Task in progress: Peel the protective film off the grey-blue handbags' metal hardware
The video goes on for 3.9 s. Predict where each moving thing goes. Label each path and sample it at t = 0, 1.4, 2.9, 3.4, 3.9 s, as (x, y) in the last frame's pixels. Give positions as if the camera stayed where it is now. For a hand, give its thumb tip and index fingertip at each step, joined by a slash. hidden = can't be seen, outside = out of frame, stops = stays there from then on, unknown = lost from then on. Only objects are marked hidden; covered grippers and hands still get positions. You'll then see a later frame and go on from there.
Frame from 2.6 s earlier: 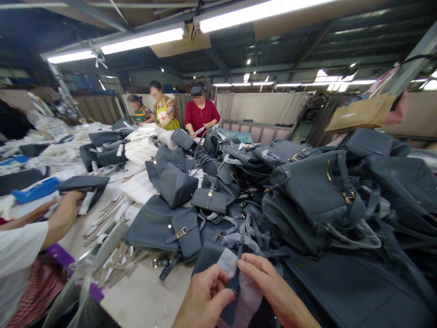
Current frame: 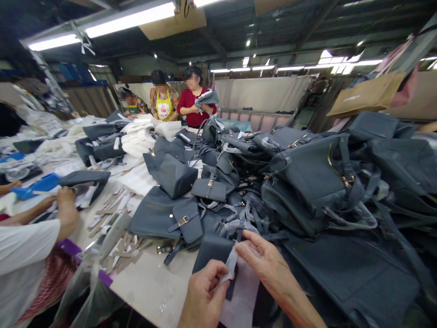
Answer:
grey-blue handbag with gold clasp: (225, 272) (238, 271) (236, 266) (236, 265) (231, 269)
translucent white wrapping sheet: (240, 287) (259, 275) (264, 273) (251, 272) (236, 289)
left hand: (230, 283)/(229, 283) (254, 257)/(254, 255) (254, 260)/(252, 254) (234, 235)/(248, 247) (244, 254)/(240, 263)

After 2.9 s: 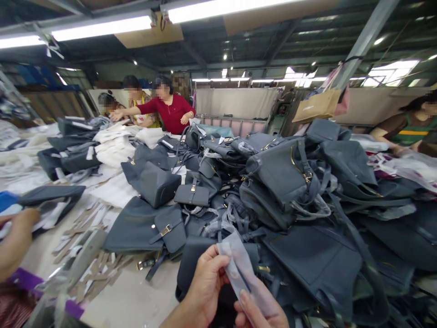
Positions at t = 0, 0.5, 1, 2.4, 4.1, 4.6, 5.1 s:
grey-blue handbag with gold clasp: (217, 269) (217, 268) (212, 273) (217, 281) hidden (211, 260) (220, 270)
translucent white wrapping sheet: (242, 272) (230, 273) (217, 293) (211, 296) hidden (195, 270) (209, 282)
left hand: (233, 260)/(232, 254) (214, 238)/(228, 249) (223, 256)/(221, 265) (215, 268)/(214, 271) unknown

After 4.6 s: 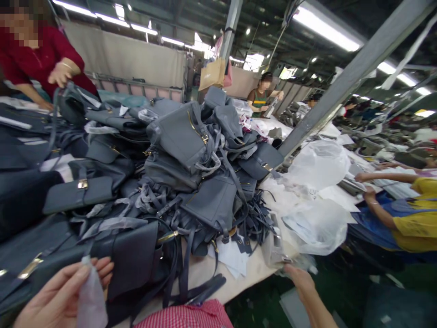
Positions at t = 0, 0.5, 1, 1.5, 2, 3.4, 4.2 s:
grey-blue handbag with gold clasp: (119, 266) (128, 272) (119, 282) (117, 282) (113, 281) (114, 283) (114, 285)
translucent white wrapping sheet: (92, 296) (114, 294) (120, 273) (118, 287) (114, 312) (109, 324) outside
left hand: (104, 266)/(97, 261) (116, 259)/(122, 265) (123, 268)/(122, 264) (114, 270)/(122, 267) (110, 274)/(109, 286) (104, 271)/(124, 271) (120, 274)/(126, 290)

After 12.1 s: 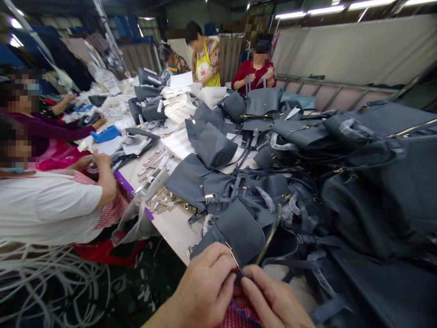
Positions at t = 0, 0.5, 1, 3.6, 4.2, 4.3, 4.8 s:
grey-blue handbag with gold clasp: (232, 241) (230, 244) (220, 242) (270, 250) (268, 256) stops
left hand: (228, 274)/(240, 278) (210, 253)/(220, 266) (231, 301)/(214, 279) (313, 286)/(299, 301) (350, 310)/(331, 319) (350, 312)/(331, 321) (339, 308)/(330, 324)

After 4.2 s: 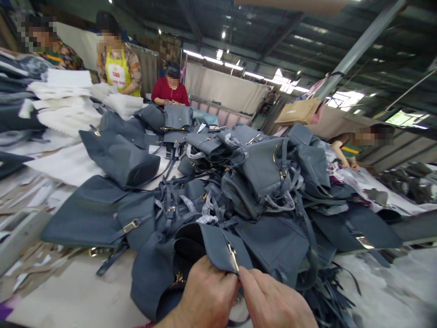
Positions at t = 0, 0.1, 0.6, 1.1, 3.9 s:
left hand: (238, 278)/(234, 294) (239, 280)/(234, 295) (236, 281)/(234, 298) (233, 281)/(230, 300) (219, 303)/(218, 317)
right hand: (256, 283)/(239, 272) (257, 280)/(242, 281) (249, 270)/(244, 292) (242, 265)/(245, 281) (233, 301)/(225, 299)

